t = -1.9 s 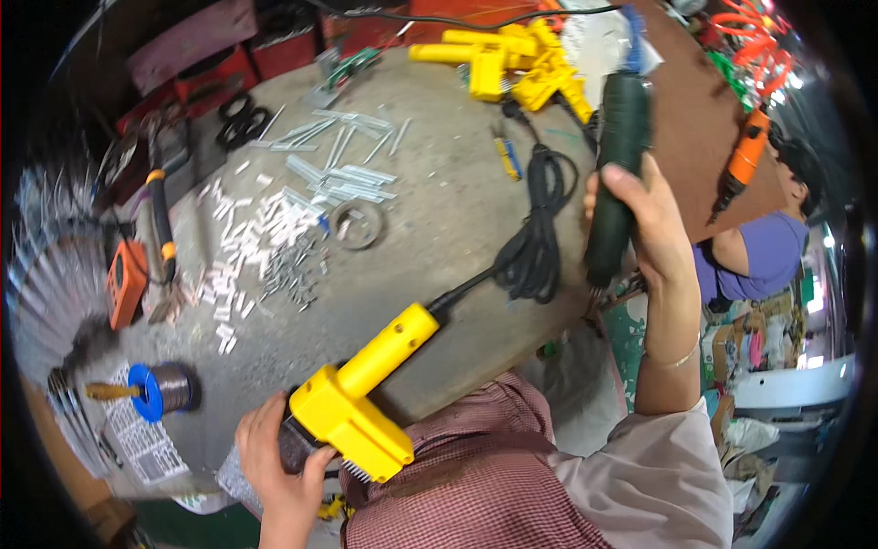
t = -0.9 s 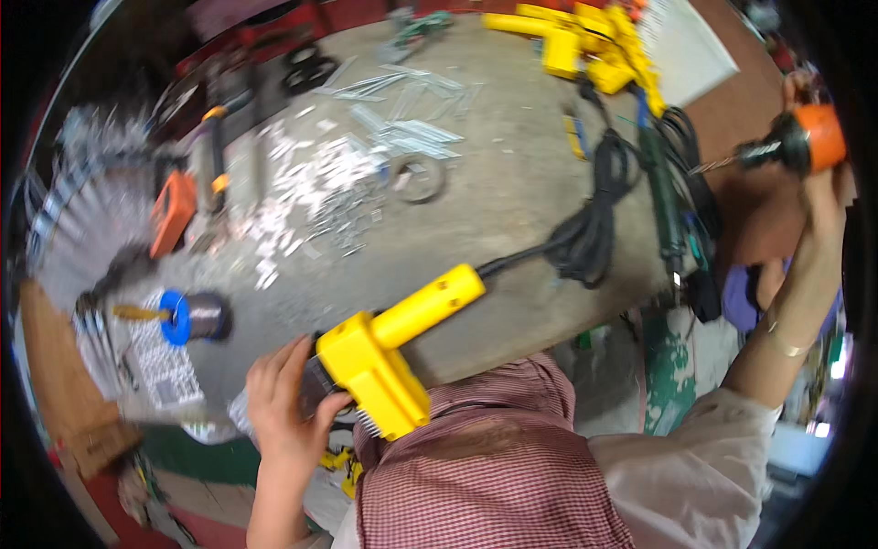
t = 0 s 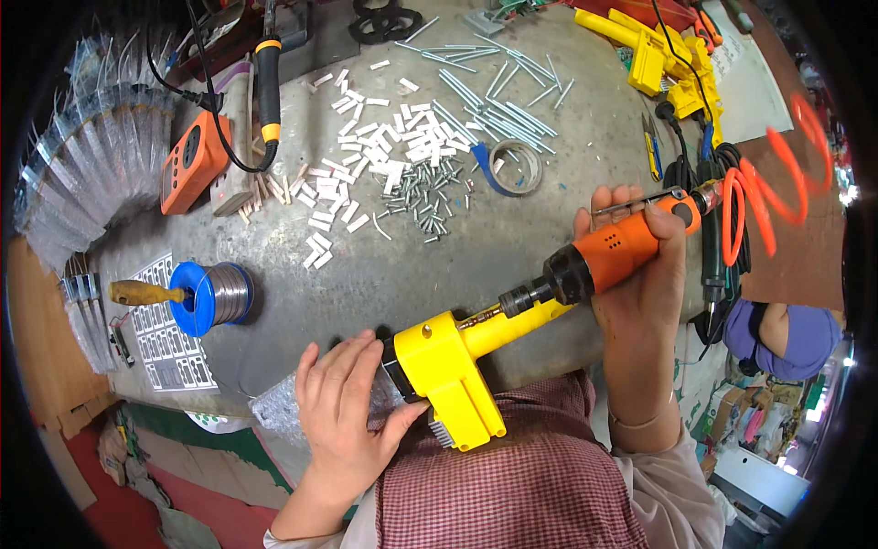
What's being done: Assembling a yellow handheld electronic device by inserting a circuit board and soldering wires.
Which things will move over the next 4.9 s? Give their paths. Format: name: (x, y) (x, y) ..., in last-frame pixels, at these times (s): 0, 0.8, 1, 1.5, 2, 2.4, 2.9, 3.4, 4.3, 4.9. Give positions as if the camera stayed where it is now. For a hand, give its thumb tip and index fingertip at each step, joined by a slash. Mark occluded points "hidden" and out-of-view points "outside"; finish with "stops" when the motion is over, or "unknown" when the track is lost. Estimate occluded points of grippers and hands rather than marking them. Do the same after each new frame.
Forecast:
assembled yellow handheld device: (442, 364) (446, 364) (448, 363) (438, 368) (465, 411) (498, 485) (435, 344) (412, 333) (293, 372) (292, 370)
bundled black power cord with plug: (679, 167) (679, 167) (679, 167) (679, 167) (679, 167) (679, 167) (679, 167) (640, 216) (331, 90) (336, 70)
orange pneumatic drill: (615, 251) (586, 248) (579, 243) (745, 234) hidden (843, 244) (830, 259) hidden hidden hidden
left hand: (427, 406)/(373, 346) (431, 405)/(381, 349) (431, 402)/(379, 347) (408, 423)/(337, 344) (381, 400)/(362, 365) (440, 443)/(415, 392) (368, 386)/(356, 365) (397, 397)/(358, 343) (326, 431)/(261, 395) (326, 423)/(258, 389)
right hand: (654, 205)/(627, 189) (643, 202)/(623, 206) (642, 197)/(624, 201) (789, 176)/(761, 146) unknown

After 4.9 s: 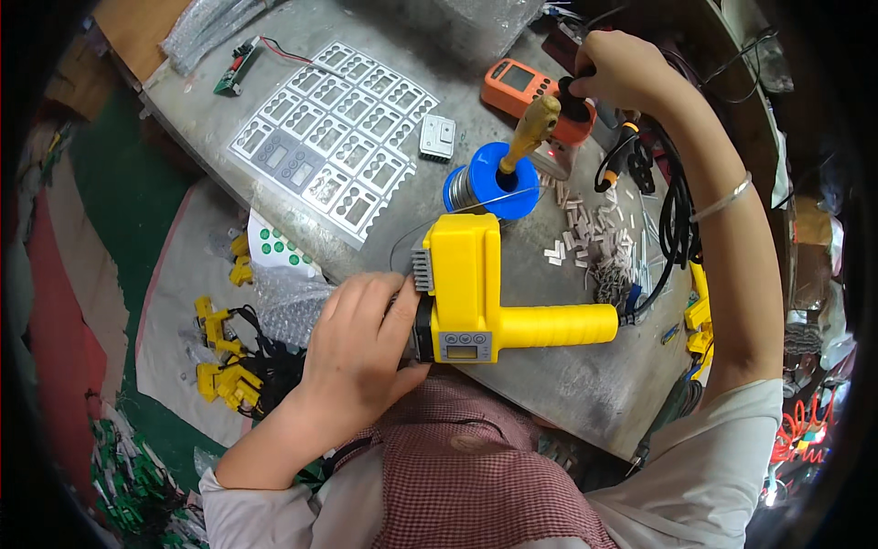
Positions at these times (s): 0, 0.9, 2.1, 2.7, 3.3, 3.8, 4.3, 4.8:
assembled yellow handheld device: (464, 305) (479, 317) (487, 309) (492, 301) (432, 340) (267, 374) (240, 245) (240, 245)
bundled black power cord with plug: (678, 220) (659, 219) (663, 238) (660, 241) (654, 267) (505, 420) hidden hidden
bubble-wrapped metal heating plate: hidden hidden hidden hidden hidden (231, 1) (231, 1) outside
left hand: (413, 366)/(416, 290) (431, 347)/(450, 312) (430, 356)/(466, 325) (444, 379)/(442, 324) (518, 399)/(563, 363) (351, 379)/(365, 345) (298, 278)/(302, 274) outside
right hand: (583, 86)/(585, 69) (580, 101)/(588, 88) (574, 120)/(589, 113) (568, 117)/(583, 113) (566, 116)/(578, 105) (677, 271)/(679, 187) (492, 401)/(481, 356) (535, 410)/(534, 379)

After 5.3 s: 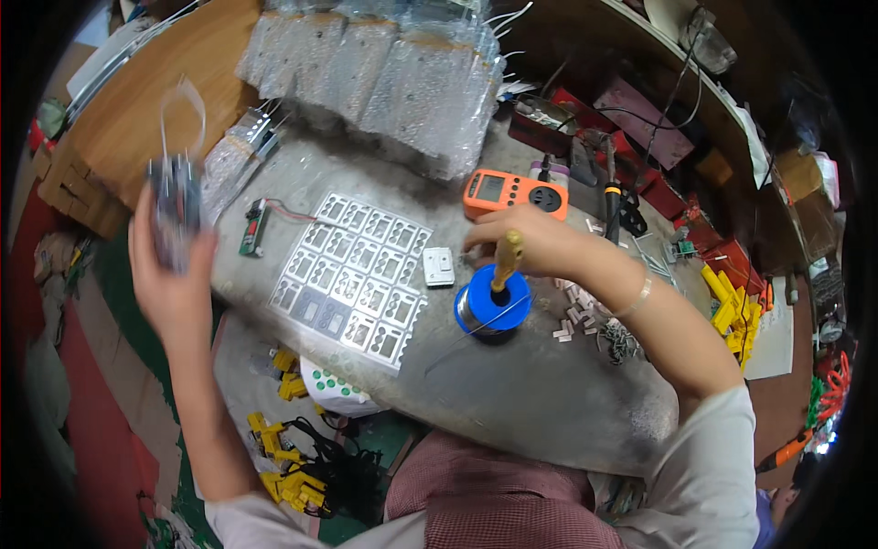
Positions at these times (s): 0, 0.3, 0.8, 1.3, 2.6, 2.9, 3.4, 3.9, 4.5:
bubble-wrapped metal heating plate: (176, 209) (413, 413) (567, 414) (529, 424) (572, 423) (573, 426) (569, 420) (580, 419) (563, 417)
black plastic ring: hidden hidden hidden hidden (608, 200) (654, 357) (624, 418) (613, 436) (604, 428)
yellow plastic housing half: hidden hidden hidden hidden (729, 308) (729, 308) (729, 308) (729, 308) (705, 278)
left hand: (205, 231)/(151, 186) (430, 462)/(391, 384) (545, 449)/(576, 395) (543, 456)/(573, 396) (592, 457)/(630, 404) (597, 453)/(620, 394) (581, 441)/(625, 397) (597, 450)/(624, 411) (579, 463)/(620, 413)
right hand: (486, 269)/(473, 249) (463, 262)/(460, 240) (715, 86)/(715, 86) (751, 150)/(743, 136) (614, 205)/(615, 195) (668, 362)/(666, 352) (635, 408)/(629, 407) (615, 444)/(622, 441) (707, 282)/(708, 274)

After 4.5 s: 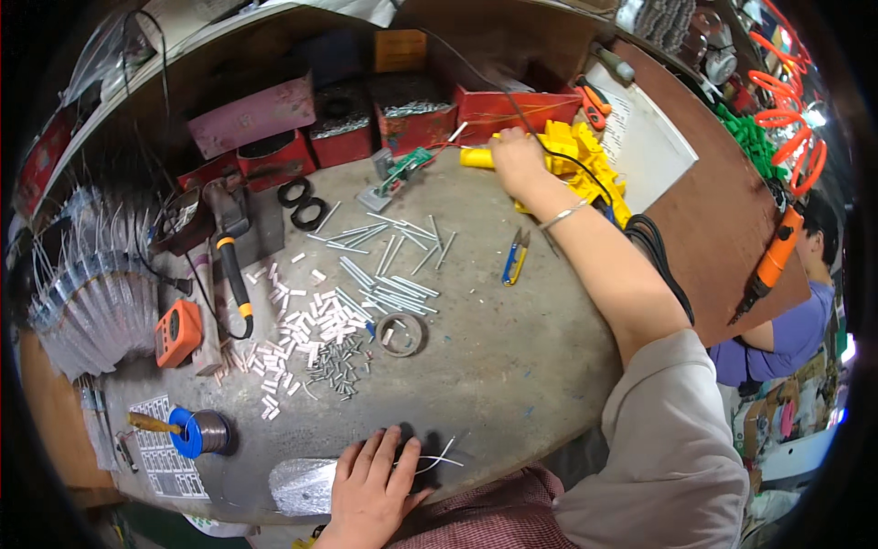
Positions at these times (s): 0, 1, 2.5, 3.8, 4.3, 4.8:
bubble-wrapped metal heating plate: (329, 484) (360, 492) (360, 492) (362, 480) (333, 483) (317, 487)
yellow plastic housing half: (491, 159) (263, 460) (304, 517) (445, 473) (437, 448) (432, 440)
long silver screw: hidden hidden (363, 526) (406, 471) (412, 451) hidden
long silver screw: hidden hidden hidden (434, 500) (428, 479) hidden
left hand: (428, 493)/(411, 440) (273, 514)/(215, 428) (352, 515)/(288, 472) (420, 521)/(362, 428) (421, 486)/(393, 440) (426, 496)/(462, 442)
right hand: (501, 158)/(497, 148) (445, 218)/(456, 206) (432, 508)/(393, 534) (516, 444)/(492, 424) (496, 446)/(481, 424) (486, 446)/(478, 419)

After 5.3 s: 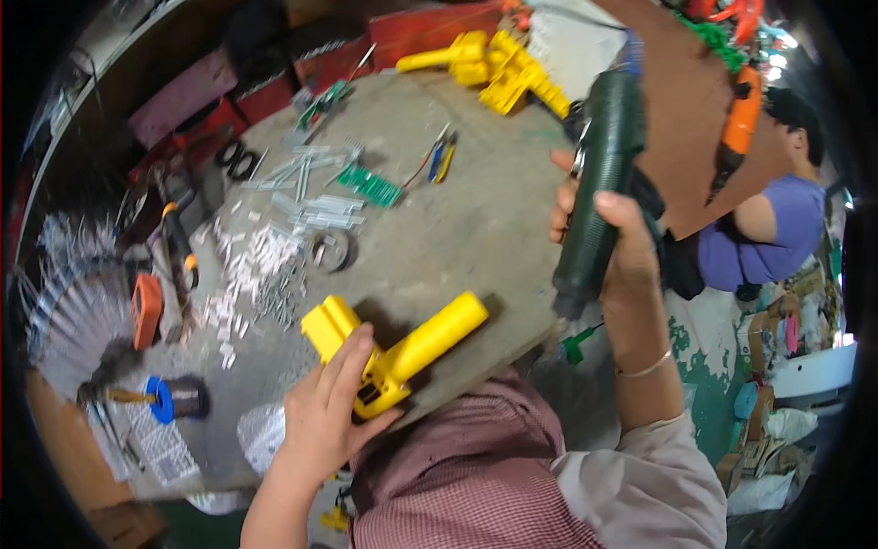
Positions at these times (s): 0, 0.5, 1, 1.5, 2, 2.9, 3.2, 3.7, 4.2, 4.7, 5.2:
dark green electric screwdriver: (601, 192) (519, 246) (508, 252) (499, 248) (551, 271) (565, 286) (601, 172) (579, 157) stops
bubble-wrapped metal heating plate: (277, 428) (280, 425) (278, 421) (276, 425) (287, 430) (283, 431) (283, 434) (280, 410) (239, 434) (255, 425) (242, 430)
black plastic ring: hidden hidden hidden hidden (350, 398) (354, 393) (343, 400) (317, 390) (307, 389) (315, 392) (304, 390)
yellow plastic housing half: (381, 364) (379, 363) (385, 364) (381, 363) (370, 361) (372, 358) (366, 366) (363, 378) (342, 374) (363, 365) (356, 369)
green circuit board with heatsink: (370, 185) (370, 185) (370, 185) (370, 185) (370, 185) (370, 185) (370, 185) (370, 185) (464, 124) (507, 245) (536, 235)
left hand: (391, 411)/(369, 334) (393, 406)/(369, 328) (390, 400)/(373, 337) (395, 407)/(365, 325) (373, 422)/(326, 374) (381, 422)/(329, 370) (346, 439)/(308, 386) (291, 393)/(280, 364) (336, 425)/(297, 384) (346, 406)/(331, 400) (348, 403)/(294, 351)
right hand: (606, 190)/(554, 163) (575, 183)/(527, 186) (559, 180)/(514, 197) (547, 172)/(499, 187) (608, 222)/(556, 218) (621, 244)/(579, 243) (620, 168)/(612, 146) (397, 138)/(370, 121) (500, 162)/(524, 151) (523, 231)/(538, 223) (526, 248)/(535, 245)

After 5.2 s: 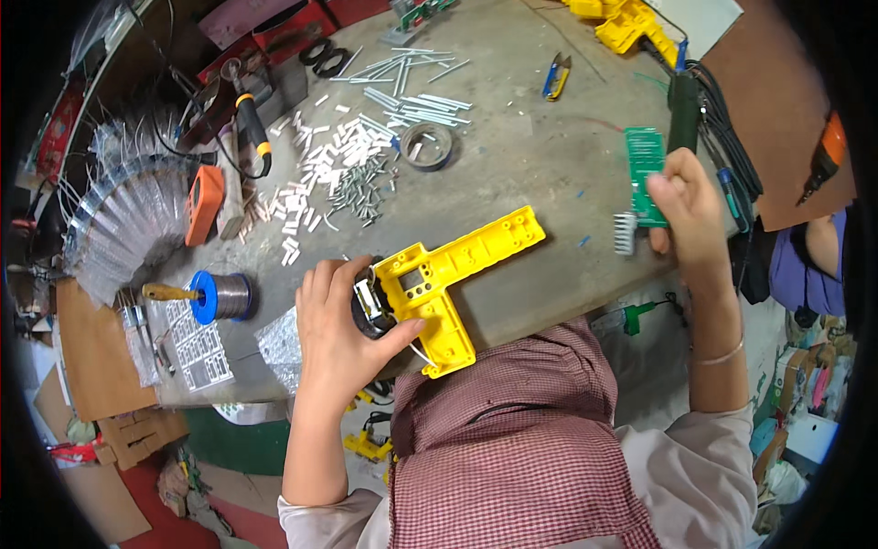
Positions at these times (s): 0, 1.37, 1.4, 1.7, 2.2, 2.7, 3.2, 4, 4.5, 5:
yellow plastic housing half: (432, 288) (448, 297) (448, 292) (443, 297) (418, 296) (409, 315) (405, 317) (432, 303) (428, 300) (424, 294)
green circuit board with heatsink: (646, 176) (510, 262) (508, 262) (471, 287) (406, 315) (402, 304) (401, 309) (433, 317) (466, 296) (473, 288)
left hand: (416, 326)/(366, 261) (431, 287)/(437, 268) (432, 288)/(438, 268) (398, 284)/(409, 266) (353, 315)/(379, 297) (352, 324)/(368, 304) (342, 325)/(369, 296) (382, 335)/(382, 309) (406, 315)/(393, 292) (416, 375)/(418, 363)
right hand: (635, 187)/(642, 188) (545, 262)/(545, 258) (544, 262)/(544, 255) (524, 295)/(530, 269) (500, 322)/(495, 250) (504, 315)/(492, 270) (502, 318)/(486, 267) (500, 317)/(476, 263) (496, 309)/(472, 271) (490, 308)/(479, 262)

